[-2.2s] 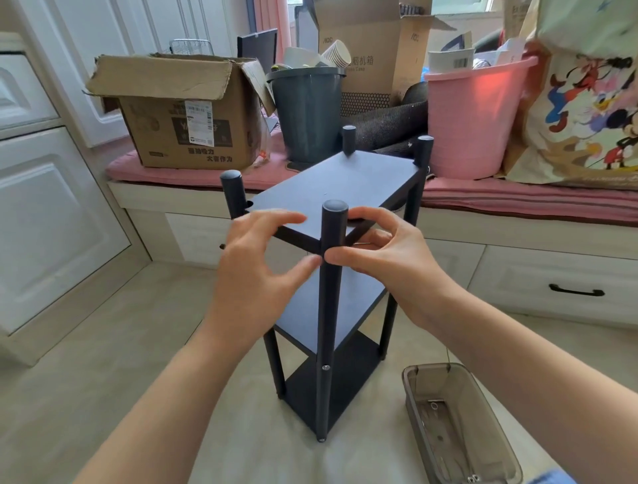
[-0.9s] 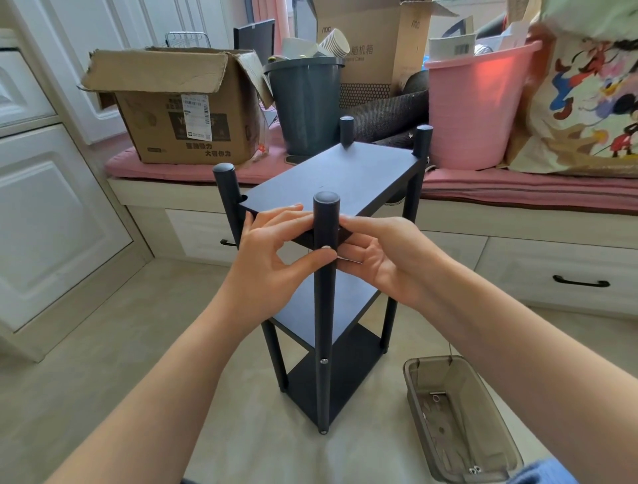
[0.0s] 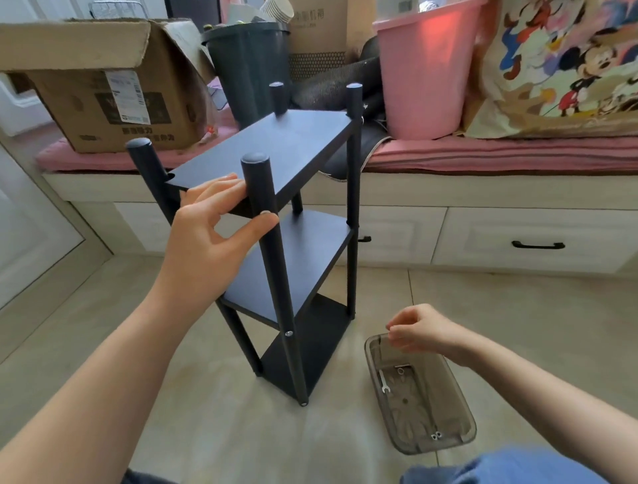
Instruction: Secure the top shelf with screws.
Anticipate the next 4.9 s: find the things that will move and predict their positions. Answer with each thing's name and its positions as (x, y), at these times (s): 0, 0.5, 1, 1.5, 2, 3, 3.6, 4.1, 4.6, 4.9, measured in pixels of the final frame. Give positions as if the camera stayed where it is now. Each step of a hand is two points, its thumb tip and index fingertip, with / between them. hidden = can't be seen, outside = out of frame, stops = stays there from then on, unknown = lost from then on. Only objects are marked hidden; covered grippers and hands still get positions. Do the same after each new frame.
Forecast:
black three-tier shelf rack: (289, 264) (319, 260) (328, 263) (322, 260) (311, 256) (141, 317) (107, 343) (143, 355) (157, 369) (161, 372)
left hand: (273, 212)/(268, 180) (296, 202)/(296, 172) (307, 201)/(313, 176) (305, 201)/(308, 177) (310, 201)/(305, 182) (116, 219)/(77, 199) outside (5, 428)/(21, 415) (27, 448)/(36, 438) (32, 469)/(40, 454)
right hand: (391, 334)/(388, 332) (410, 385)/(405, 386) (426, 417)/(416, 411) (418, 400)/(406, 401) (410, 372)/(406, 377) (208, 282)/(206, 289) (120, 342)/(123, 347) (119, 392)/(117, 399) (67, 425)/(72, 416) (70, 428)/(71, 429)

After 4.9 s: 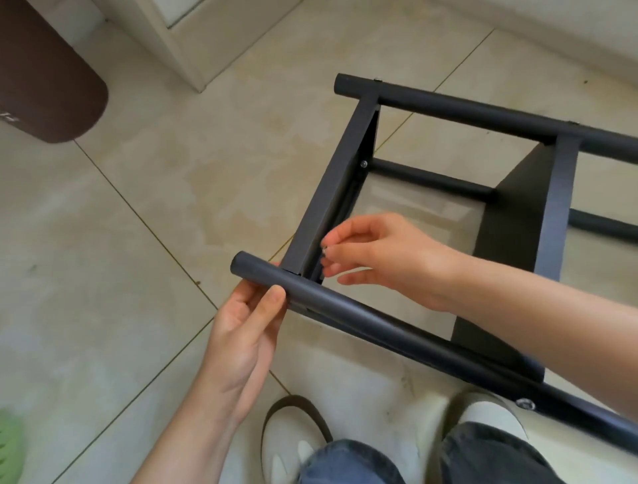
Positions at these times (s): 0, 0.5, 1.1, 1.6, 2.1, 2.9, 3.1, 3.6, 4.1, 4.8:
black three-tier shelf rack: (518, 259) (501, 255) stops
left hand: (277, 290)/(281, 264) (283, 289)/(284, 271) stops
right hand: (326, 254)/(323, 252) (304, 276)/(296, 275) (295, 283)/(296, 281) (295, 280)/(294, 282) (293, 281)/(288, 286) (292, 280)/(291, 290) (291, 278)/(282, 290) (288, 280)/(286, 288) (295, 283)/(298, 290) (288, 283)/(291, 295)

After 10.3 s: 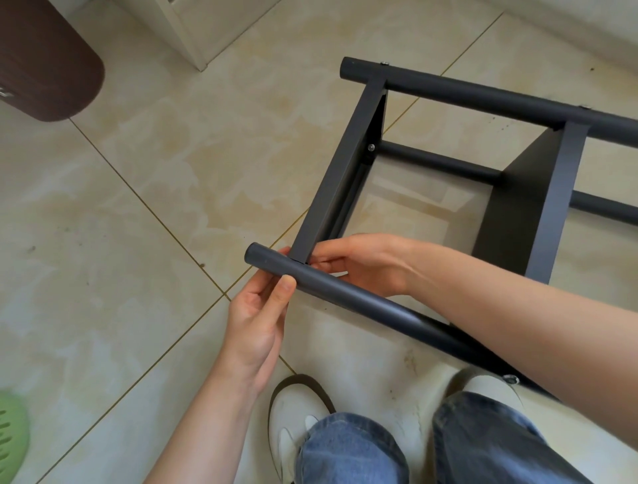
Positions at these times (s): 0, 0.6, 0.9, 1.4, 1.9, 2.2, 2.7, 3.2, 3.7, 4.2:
black three-tier shelf rack: (518, 245) (520, 244) (523, 241) (539, 246) (527, 245) (542, 231) outside hidden hidden hidden
left hand: (296, 272)/(294, 251) (295, 274)/(291, 248) (290, 279)/(294, 263) (371, 285)/(349, 274) (374, 266)/(370, 271) (378, 247)/(370, 251) unknown
right hand: (298, 255)/(301, 270) (304, 259)/(312, 273) (313, 254)/(310, 261) (469, 135)/(453, 131) (494, 95)/(494, 93) (508, 70)/(506, 76) unknown

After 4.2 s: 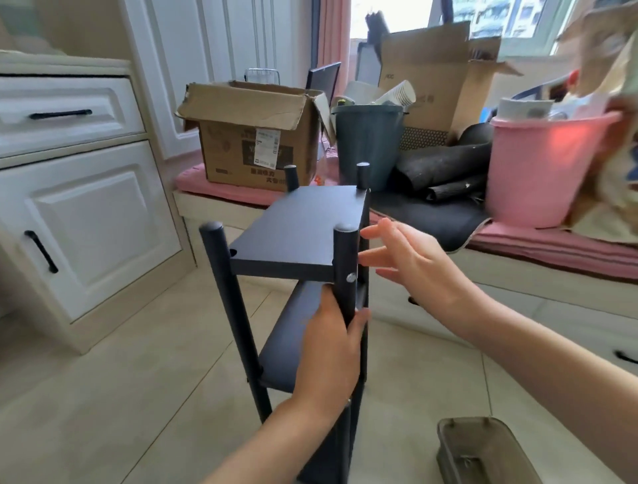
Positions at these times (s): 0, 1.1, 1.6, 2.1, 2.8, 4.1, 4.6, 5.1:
black three-tier shelf rack: (309, 334) (377, 354) (441, 353) (465, 349) (445, 349) (449, 353) (472, 353) (489, 352)
left hand: (365, 303)/(353, 298) (344, 294)/(349, 265) (485, 318)/(443, 252) (544, 318)/(512, 292) (492, 264)/(510, 285) (490, 269)/(502, 282) (518, 263)/(533, 274) (530, 265)/(552, 280)
right hand: (379, 220)/(357, 238) (450, 269)/(447, 271) (549, 250)/(535, 239) (539, 260)/(522, 251) (535, 266)/(527, 257) (525, 276)/(523, 259) (572, 387)/(567, 379) (498, 467)/(500, 465)

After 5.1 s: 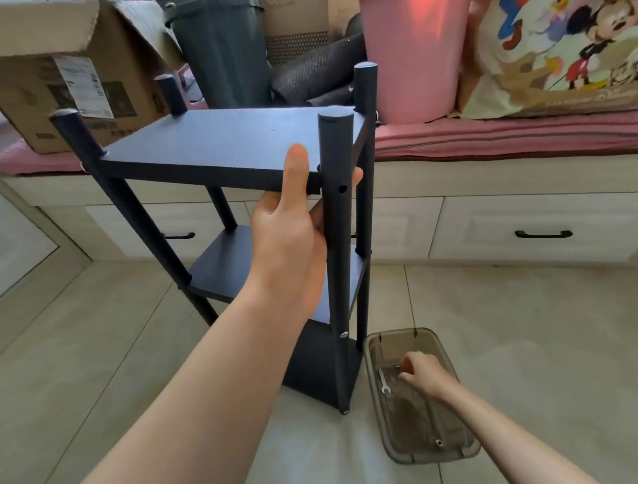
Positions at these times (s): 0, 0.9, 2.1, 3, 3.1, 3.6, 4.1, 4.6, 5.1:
black three-tier shelf rack: (274, 277) (297, 269) (218, 283) (212, 294) (210, 295) (202, 299) (207, 296) stops
long silver screw: hidden hidden (384, 275) (336, 234) (336, 235) (333, 231) (330, 225) stops
left hand: (298, 149)/(334, 164) (306, 157)/(346, 173) (298, 156)/(327, 173) (301, 174)/(327, 186) (300, 173)/(326, 187) (297, 175)/(322, 195) (300, 175)/(325, 202) (302, 176)/(328, 206) (302, 176)/(331, 202)
right hand: (398, 374)/(401, 371) (417, 373)/(412, 367) (394, 309)/(399, 308) (339, 267)/(341, 260) (340, 268)/(342, 259) (337, 254)/(336, 245) (329, 238)/(331, 232) (334, 241)/(339, 225) (330, 237)/(334, 227)

